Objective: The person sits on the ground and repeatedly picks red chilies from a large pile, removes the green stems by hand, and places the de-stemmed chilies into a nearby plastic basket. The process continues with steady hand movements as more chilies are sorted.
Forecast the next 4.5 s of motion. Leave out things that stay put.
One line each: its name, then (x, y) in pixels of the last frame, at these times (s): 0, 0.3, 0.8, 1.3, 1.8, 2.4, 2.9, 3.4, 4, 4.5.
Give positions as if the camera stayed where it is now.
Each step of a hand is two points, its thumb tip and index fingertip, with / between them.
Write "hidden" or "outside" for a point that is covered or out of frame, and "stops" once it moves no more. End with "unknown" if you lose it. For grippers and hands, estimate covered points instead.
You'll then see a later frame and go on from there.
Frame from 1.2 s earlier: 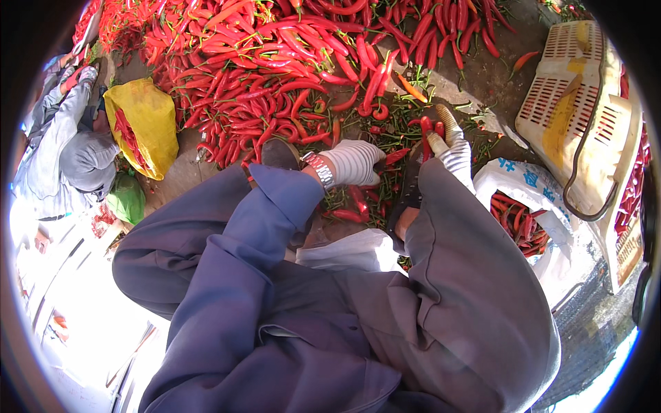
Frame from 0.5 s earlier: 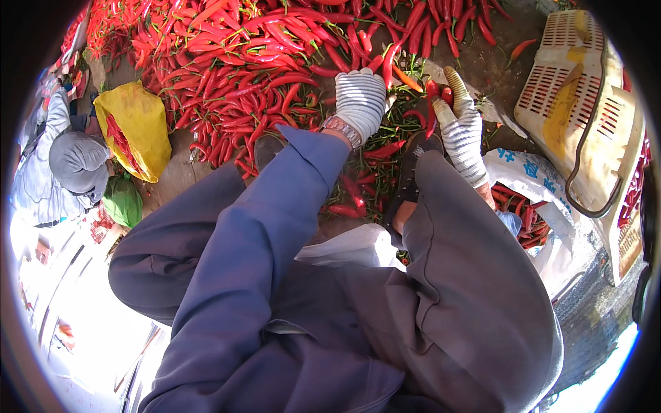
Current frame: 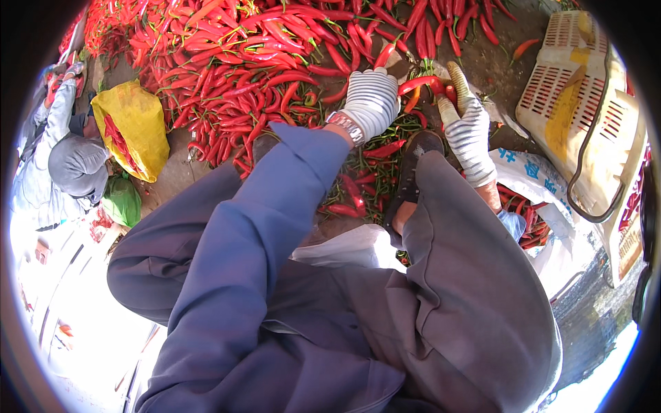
bunch of red chilies: (444, 93) (410, 125) (413, 144) (438, 119) hidden hidden hidden hidden hidden hidden
red chili: (415, 85) (405, 113) (403, 142) (418, 115) hidden hidden hidden hidden hidden hidden
red chili: (384, 56) (384, 56) (384, 56) (384, 56) (384, 56) (388, 67) (422, 94) (409, 106) (427, 98) (402, 100)
red chili: (338, 59) (338, 59) (338, 59) (338, 59) (338, 59) (338, 59) (338, 59) (338, 59) (338, 59) (360, 67)
left hand: (394, 97)/(387, 88) (390, 132)/(388, 126) (393, 143)/(396, 140) (404, 113)/(414, 130) (395, 131)/(381, 123) (381, 89)/(367, 73) (392, 107)/(391, 99) (390, 108)/(395, 95) (377, 142)/(365, 128) (358, 94)/(337, 85)
right hand: (443, 98)/(448, 68) (418, 120)/(405, 93) (411, 149)/(394, 128) (422, 122)/(422, 98) unknown

